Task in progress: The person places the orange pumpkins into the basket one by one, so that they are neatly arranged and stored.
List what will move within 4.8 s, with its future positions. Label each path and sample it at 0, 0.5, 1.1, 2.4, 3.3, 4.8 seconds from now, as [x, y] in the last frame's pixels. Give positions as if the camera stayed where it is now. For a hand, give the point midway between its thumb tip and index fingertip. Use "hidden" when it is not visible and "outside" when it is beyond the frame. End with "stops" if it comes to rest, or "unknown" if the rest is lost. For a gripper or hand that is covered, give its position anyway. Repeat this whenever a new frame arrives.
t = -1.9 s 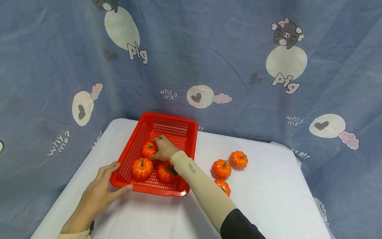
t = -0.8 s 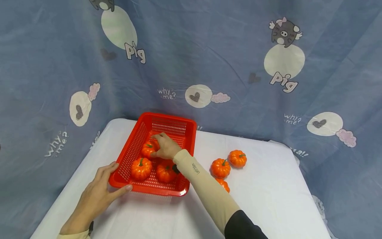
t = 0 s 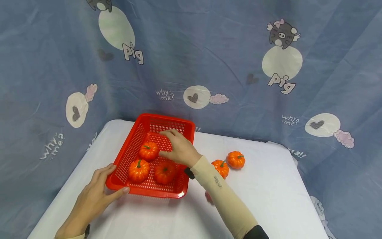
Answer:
right hand: [154, 142] [172, 144] [196, 144] [231, 152] [230, 157] [234, 155]

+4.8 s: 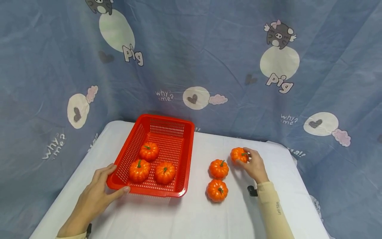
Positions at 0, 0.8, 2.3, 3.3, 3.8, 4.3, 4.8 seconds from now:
small orange pumpkin: [239, 157] [237, 152] [213, 151] [194, 148] [184, 145] [177, 142] [171, 145]
right hand: [234, 154] [232, 150] [207, 150] [190, 147] [177, 144] [169, 141] [163, 144]

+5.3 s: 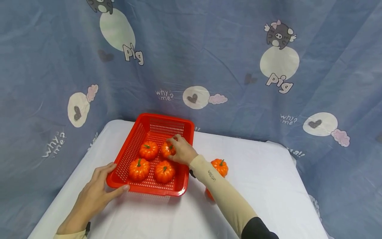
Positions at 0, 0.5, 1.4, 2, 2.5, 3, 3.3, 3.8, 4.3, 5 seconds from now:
right hand: [161, 149] [161, 152] [160, 153] [160, 152] [159, 150] [170, 150] [180, 151] [199, 151] [213, 154] [216, 163]

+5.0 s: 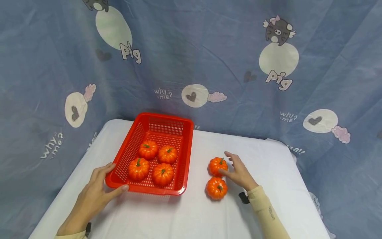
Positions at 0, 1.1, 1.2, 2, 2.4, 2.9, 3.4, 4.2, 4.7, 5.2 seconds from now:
small orange pumpkin: [218, 167] [217, 167] [217, 167] [218, 160] [214, 156] [204, 150] [189, 146] [163, 135] [161, 129] [158, 124]
right hand: [216, 161] [212, 164] [212, 165] [213, 158] [210, 154] [199, 150] [184, 145] [158, 133] [156, 128] [153, 123]

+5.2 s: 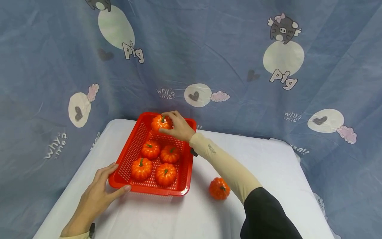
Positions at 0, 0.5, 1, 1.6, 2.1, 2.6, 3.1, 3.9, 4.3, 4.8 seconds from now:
small orange pumpkin: [161, 124] [157, 124] [156, 130] [158, 133] stops
right hand: [155, 123] [151, 122] [150, 127] [153, 131] [152, 132] [152, 131] [152, 125] [155, 128] [157, 132] [162, 138]

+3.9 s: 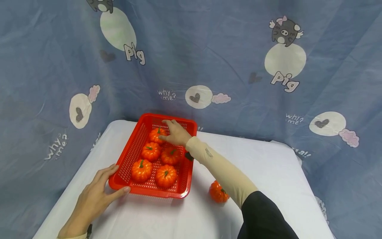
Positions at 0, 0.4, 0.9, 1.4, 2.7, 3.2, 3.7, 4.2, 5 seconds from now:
right hand: [155, 129] [158, 133] [162, 139] [168, 147] [201, 170] [212, 178] [215, 183] [213, 188] [212, 190]

